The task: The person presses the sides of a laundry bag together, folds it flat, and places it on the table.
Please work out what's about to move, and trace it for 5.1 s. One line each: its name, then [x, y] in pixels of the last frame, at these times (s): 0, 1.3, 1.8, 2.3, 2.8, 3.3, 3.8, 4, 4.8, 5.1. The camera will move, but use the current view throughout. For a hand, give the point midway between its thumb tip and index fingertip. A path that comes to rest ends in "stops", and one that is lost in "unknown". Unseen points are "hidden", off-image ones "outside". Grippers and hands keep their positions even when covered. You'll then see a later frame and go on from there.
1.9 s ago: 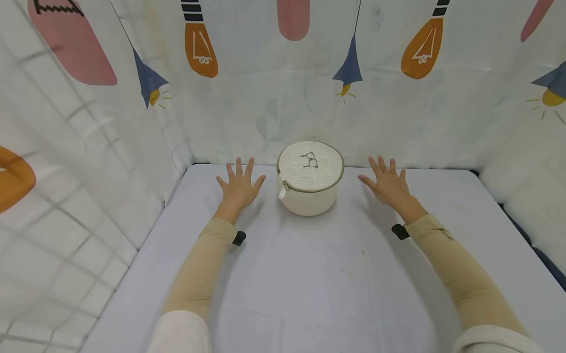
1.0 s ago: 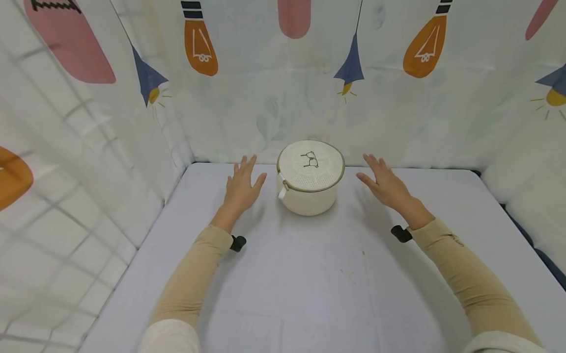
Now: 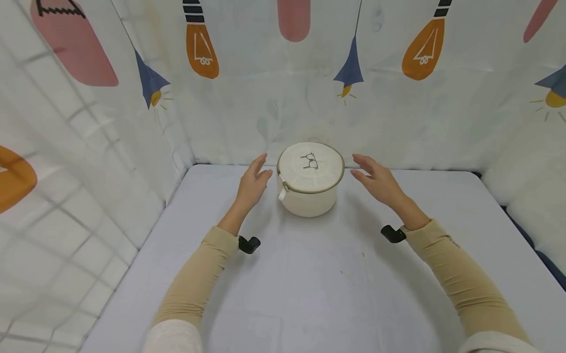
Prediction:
left hand: [259, 161] [268, 165] [268, 166] [266, 166] [265, 167] [264, 170] [264, 171] stops
right hand: [345, 163] [334, 166] [331, 166] [329, 165] [327, 166] [325, 168] [324, 170] [324, 171] [323, 174] [322, 176]

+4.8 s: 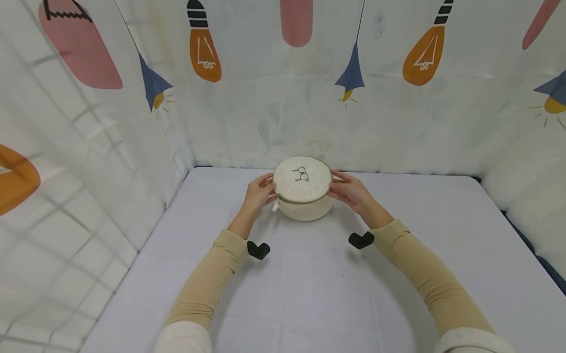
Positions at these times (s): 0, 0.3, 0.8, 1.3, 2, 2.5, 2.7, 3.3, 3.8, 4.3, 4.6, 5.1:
left hand: [265, 178] [265, 179] [264, 181] [264, 182] [264, 182] [264, 184] [264, 184] [265, 185] [266, 187] [266, 189] stops
right hand: [323, 177] [323, 179] [321, 180] [320, 181] [320, 184] [319, 185] stops

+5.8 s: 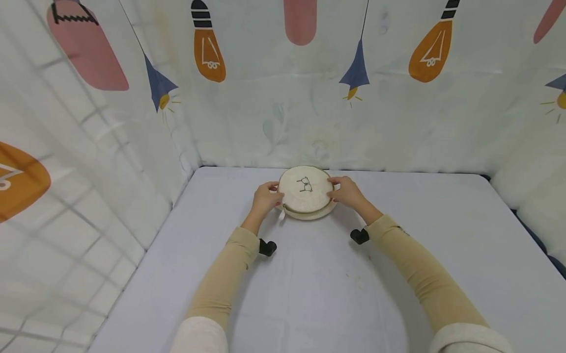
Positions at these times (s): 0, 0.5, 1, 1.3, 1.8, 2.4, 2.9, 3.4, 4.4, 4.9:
right hand: [320, 187] [320, 190] [319, 190] [320, 191] [318, 192] [318, 192] [320, 187] [317, 187] [310, 195] [311, 193]

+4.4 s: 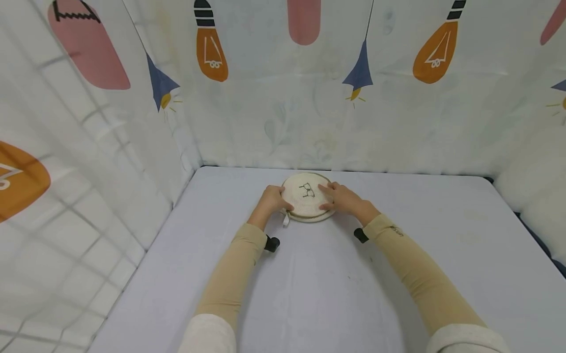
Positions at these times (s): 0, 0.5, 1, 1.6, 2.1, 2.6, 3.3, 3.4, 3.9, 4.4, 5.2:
left hand: [279, 198] [280, 197] [281, 192] [294, 193] [294, 197] [293, 198] unknown

